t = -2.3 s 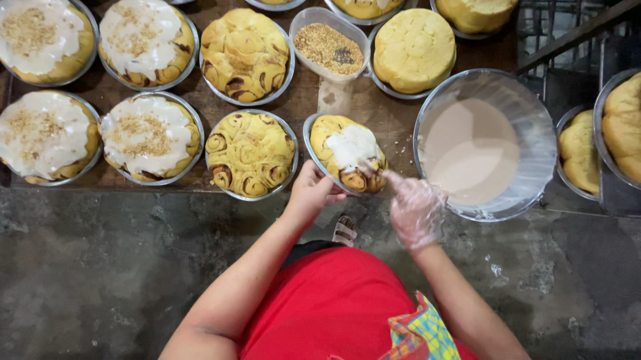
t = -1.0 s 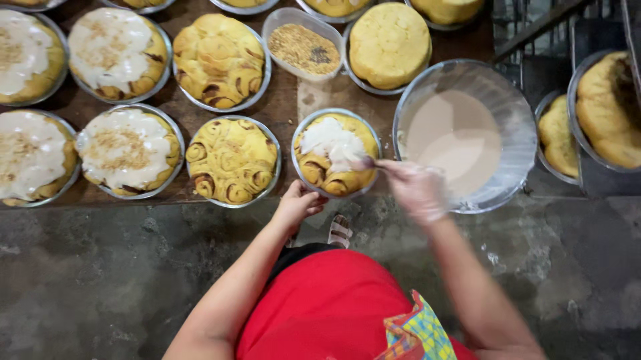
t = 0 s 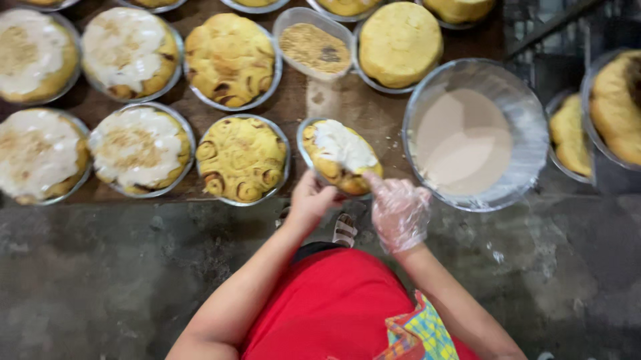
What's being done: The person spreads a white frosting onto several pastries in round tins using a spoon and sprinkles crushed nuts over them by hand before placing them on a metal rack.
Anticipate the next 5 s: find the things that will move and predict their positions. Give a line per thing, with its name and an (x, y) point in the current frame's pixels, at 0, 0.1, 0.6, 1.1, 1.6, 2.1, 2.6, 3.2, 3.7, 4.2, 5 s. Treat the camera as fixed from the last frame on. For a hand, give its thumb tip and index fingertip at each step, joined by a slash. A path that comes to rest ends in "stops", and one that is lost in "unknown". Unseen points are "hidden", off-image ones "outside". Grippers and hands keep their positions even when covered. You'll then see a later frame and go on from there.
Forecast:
metal spoon: (361, 172) (357, 186) (442, 189) (363, 175) (360, 168) (374, 178) (370, 185) (428, 179) (358, 161) (382, 165) (357, 178)
left hand: (333, 188)/(333, 170) (321, 178)/(319, 167) (316, 199)/(315, 193) (334, 188)/(335, 177) (336, 181)/(336, 173) (323, 174)/(326, 163) (313, 167)/(310, 169) (319, 189)/(316, 184) (324, 180)/(325, 171) (320, 179)/(326, 168) (311, 165)/(313, 162)
right hand: (380, 197)/(367, 178) (387, 205)/(372, 189) (456, 195)/(447, 188) (387, 186)/(376, 171) (387, 182)/(372, 170) (400, 194)/(384, 176) (388, 200)/(374, 189) (438, 192)/(431, 182) (381, 181)/(371, 165) (391, 181)/(382, 170) (379, 197)/(367, 182)

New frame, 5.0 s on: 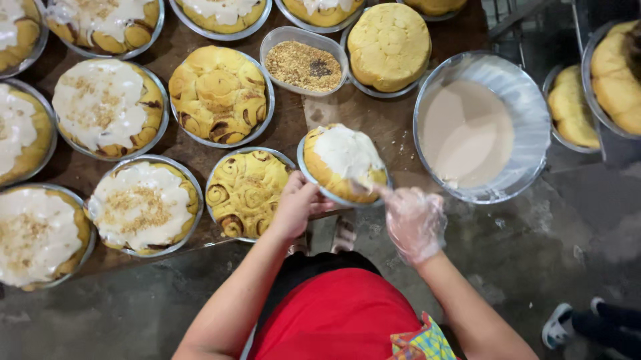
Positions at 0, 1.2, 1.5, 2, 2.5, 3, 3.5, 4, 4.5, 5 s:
swirled pastry in round tin with white frosting: (345, 166) (343, 159) (343, 160) (351, 164) (348, 161) (349, 168) (357, 170) (345, 160) (350, 170) (350, 162)
metal spoon: (369, 187) (425, 164) (395, 170) (366, 178) (376, 178) (369, 174) (453, 161) (427, 168) (380, 170) (365, 169)
left hand: (318, 179)/(318, 175) (307, 206)/(303, 203) (317, 195)/(314, 195) (341, 197)/(343, 191) (339, 195)/(343, 187) (329, 189)/(332, 180) (312, 160)/(312, 152) (329, 207)/(327, 199) (340, 205)/(336, 191) (350, 192)/(348, 183)
right hand: (394, 203)/(380, 190) (437, 173)/(430, 166) (412, 175)/(404, 169) (394, 202)/(383, 185) (396, 199)/(384, 178) (391, 193)/(378, 175) (474, 178)/(463, 166) (443, 182)/(433, 172) (400, 185)/(387, 178) (388, 183)/(370, 167)

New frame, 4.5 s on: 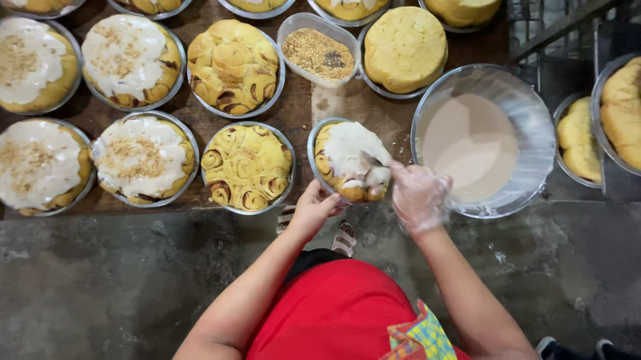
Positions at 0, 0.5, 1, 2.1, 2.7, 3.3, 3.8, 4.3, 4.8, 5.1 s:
metal spoon: (379, 163) (362, 158) (371, 139) (400, 160) (382, 189) (366, 194) (370, 174) (330, 145) (363, 170) (445, 169)
left hand: (336, 195)/(335, 181) (347, 183)/(347, 173) (347, 183)/(345, 178) (335, 175)/(338, 164) (329, 160)/(330, 159) (321, 127)/(322, 123) (315, 187)/(317, 177) (325, 178)/(325, 177) (338, 173)/(337, 171) (325, 173)/(328, 169)
right hand: (395, 181)/(384, 172) (382, 175)/(367, 156) (397, 143)/(380, 138) (419, 181)/(399, 161) (410, 201)/(392, 185) (396, 207)/(380, 189) (396, 189)/(383, 171) (352, 154)/(342, 141) (390, 190)/(374, 168) (466, 185)/(458, 174)

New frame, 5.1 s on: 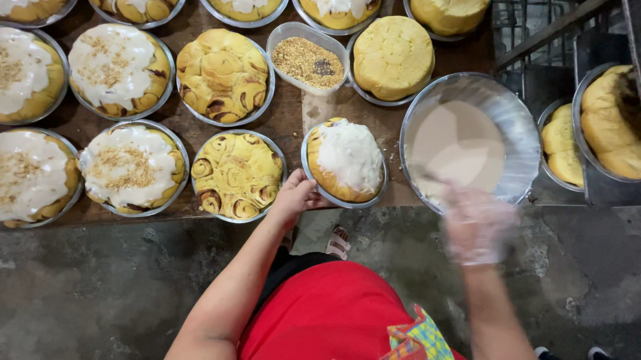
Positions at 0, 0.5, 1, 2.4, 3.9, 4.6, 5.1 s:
swirled pastry in round tin with white frosting: (345, 163) (329, 169) (234, 165) (281, 105) (235, 116) (280, 103) (326, 97)
metal spoon: (433, 177) (458, 159) hidden hidden hidden hidden hidden
left hand: (314, 181)/(317, 176) (293, 194)/(298, 182) (205, 215)/(204, 195) (255, 148)/(258, 132) (212, 165)/(211, 147) (251, 146)/(255, 131) (283, 139)/(293, 120)
right hand: (453, 193)/(445, 182) (458, 161)/(456, 153) (290, 61)/(291, 46) (291, 69)/(285, 67) (312, 58)/(317, 55) (272, 67)/(259, 58) (325, 79)/(310, 60)

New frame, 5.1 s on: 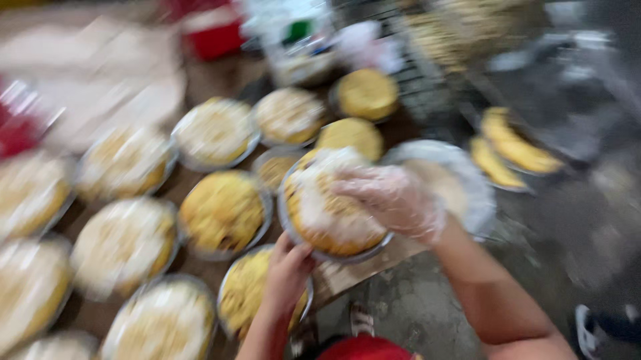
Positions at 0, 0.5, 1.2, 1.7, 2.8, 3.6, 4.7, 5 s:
swirled pastry in round tin with white frosting: (335, 203) (564, 166) outside outside hidden hidden hidden hidden
small yellow swirled pastry in round tin: (258, 291) (258, 291) (258, 291) (258, 291) (290, 254) (332, 227) (340, 238) (346, 236)
metal spoon: hidden hidden (528, 235) hidden (468, 215) (416, 223) (360, 225) (399, 232)
left hand: (305, 246)/(307, 227) (475, 184)/(483, 156) (604, 76)/(600, 65) (527, 204)/(523, 197) (273, 308)/(274, 300) (324, 284)/(319, 279) (316, 269)/(315, 265) (305, 250)/(302, 249)
right hand: (352, 198)/(341, 189) outside outside (629, 281)/(623, 275) (484, 226)/(483, 225) (423, 230)/(413, 224) (377, 230)/(367, 224) (414, 238)/(403, 233)

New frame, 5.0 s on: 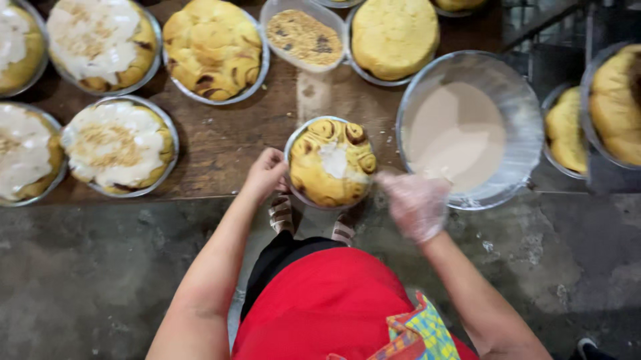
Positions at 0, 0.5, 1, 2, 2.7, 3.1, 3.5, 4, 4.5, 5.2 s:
small yellow swirled pastry in round tin: (330, 162) (328, 154) (320, 162) (318, 142) (326, 143) (327, 146) (330, 141) (320, 152) (324, 144) (330, 147)
metal spoon: (373, 176) (416, 166) (331, 147) (447, 168) (358, 161) (355, 168) (375, 158) (438, 163) (425, 164) (348, 163)
left hand: (286, 163)/(284, 160) (305, 193)/(302, 187) (293, 190)/(291, 182) (271, 157)/(264, 142) (317, 178)/(313, 166) (323, 177)/(318, 163) (326, 171)/(322, 159) (291, 176)/(288, 167) (311, 188)/(309, 179) (326, 182)/(321, 165)
right hand: (400, 188)/(390, 178) (421, 178)/(415, 167) (355, 156)/(346, 151) (456, 184)/(451, 172) (388, 175)/(374, 165) (375, 183)/(366, 168) (398, 173)/(385, 157) (450, 175)/(441, 168) (429, 180)/(423, 169) (375, 181)/(365, 172)

